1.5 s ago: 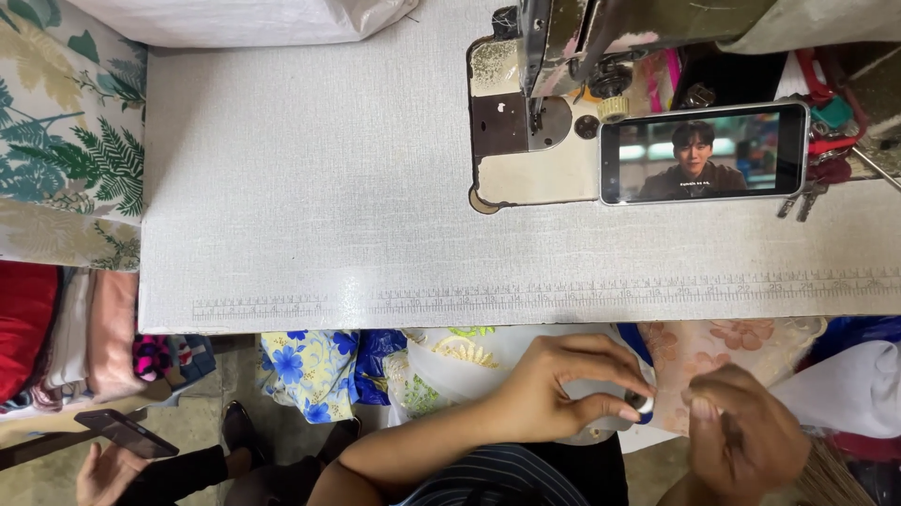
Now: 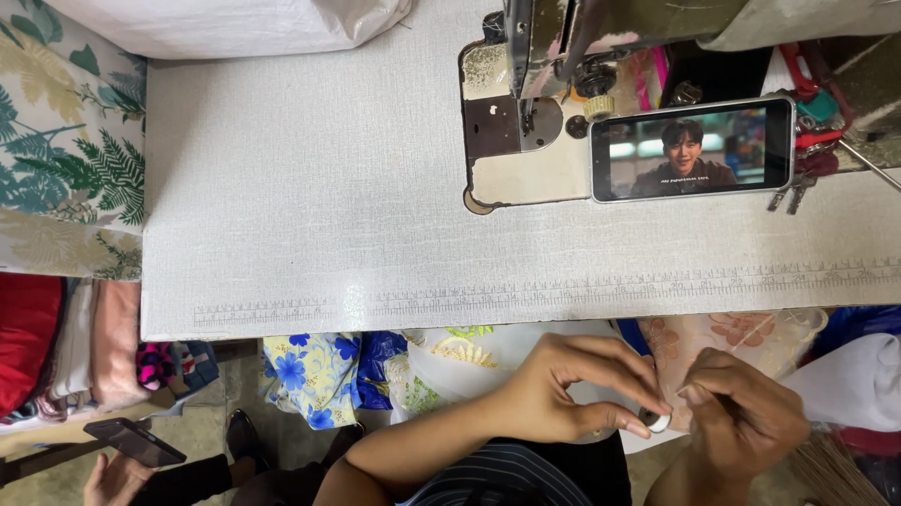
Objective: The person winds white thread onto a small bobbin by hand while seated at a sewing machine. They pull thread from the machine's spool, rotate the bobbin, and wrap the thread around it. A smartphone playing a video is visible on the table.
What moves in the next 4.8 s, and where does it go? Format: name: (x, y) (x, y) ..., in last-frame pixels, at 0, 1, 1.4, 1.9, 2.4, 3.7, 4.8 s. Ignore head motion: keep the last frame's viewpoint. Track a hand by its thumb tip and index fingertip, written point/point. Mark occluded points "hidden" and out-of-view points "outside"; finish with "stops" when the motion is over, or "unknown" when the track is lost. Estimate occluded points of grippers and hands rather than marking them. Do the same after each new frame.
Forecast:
small metal bobbin with white thread: (656, 419) (647, 366) (655, 362) (657, 368) (646, 395) (647, 407) (632, 388)
white thread strand: (732, 349) (760, 352) (751, 350) (749, 350) (736, 340) hidden hidden
left hand: (646, 431)/(661, 403) (648, 381)/(656, 354) (645, 382)/(655, 343) (653, 379)/(660, 353) (644, 405)/(658, 388) (639, 413)/(658, 395) (631, 400)/(643, 386)
right hand: (687, 384)/(679, 395) (673, 395)/(664, 401) (660, 362)/(649, 373) (674, 392)/(660, 396) (679, 384)/(667, 389) (663, 375)/(654, 383) (666, 375)/(655, 392)

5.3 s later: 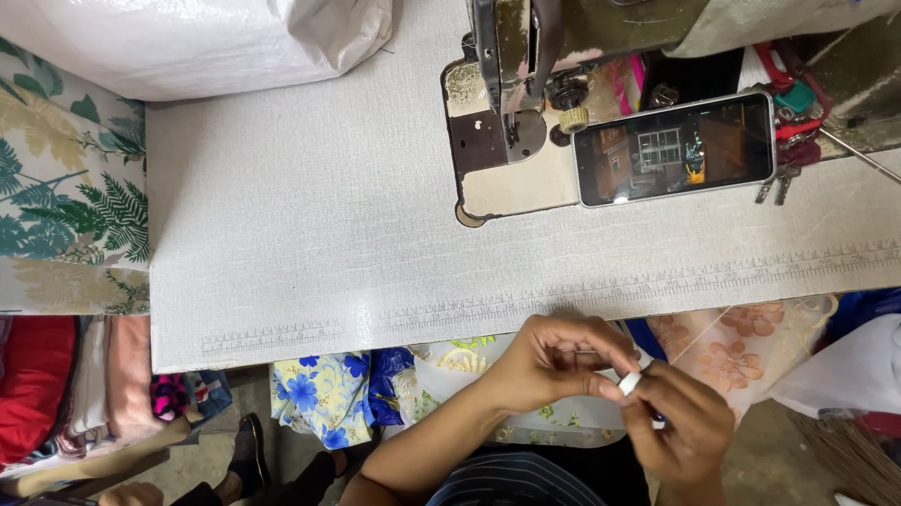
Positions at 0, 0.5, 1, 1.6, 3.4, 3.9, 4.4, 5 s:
small metal bobbin with white thread: (629, 382) (619, 364) (618, 382) (618, 391) hidden (619, 364) (628, 391) (620, 379)
white thread strand: (697, 337) (711, 334) (720, 337) (726, 333) hidden hidden (720, 329) (681, 322)
left hand: (618, 399)/(631, 366) (617, 378)/(622, 349) (618, 393)/(627, 373) (617, 403)/(626, 383) (600, 319)/(614, 272) (607, 382)/(620, 350) (625, 403)/(636, 382) (610, 393)/(621, 364)
right hand: (628, 390)/(621, 392) (620, 396)/(615, 401) (646, 383)/(637, 390) (644, 388)/(638, 393) unknown

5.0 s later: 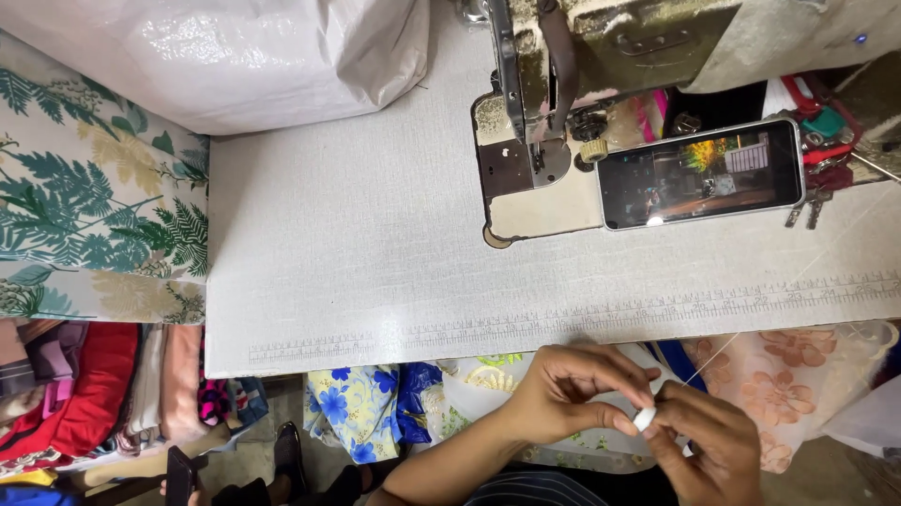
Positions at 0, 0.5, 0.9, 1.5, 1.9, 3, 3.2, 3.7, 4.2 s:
small metal bobbin with white thread: (645, 417) (645, 404) (654, 413) (638, 405) (636, 418) (634, 423) (633, 394) (653, 422) (636, 379)
white thread strand: (711, 358) (759, 369) (716, 359) (752, 372) (704, 356) (746, 356) (753, 369) (732, 358) (664, 406)
left hand: (634, 431)/(646, 401) (639, 414)/(651, 394) (642, 431)/(651, 395) (635, 419)/(645, 396) (625, 434)/(635, 400) (628, 436)/(643, 414) (633, 409)/(640, 384) (644, 431)/(659, 408) (637, 393)/(639, 370)
right hand: (642, 421)/(642, 431) (669, 426)/(664, 438) (635, 423)/(632, 415) (660, 443)/(656, 443) (630, 416)/(627, 418) (673, 411)/(666, 414) (664, 419)/(660, 432) (665, 402)/(660, 406) (683, 427)/(676, 432)

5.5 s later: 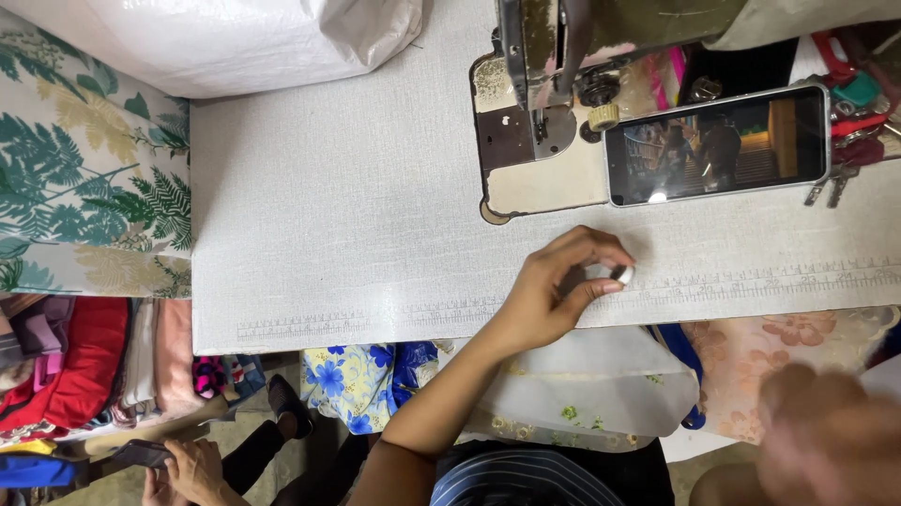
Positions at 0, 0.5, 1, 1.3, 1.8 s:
left hand: (623, 290)/(633, 267) (631, 280)/(630, 249) (608, 277)/(614, 263) (604, 286)/(613, 279) (608, 297)/(612, 294)

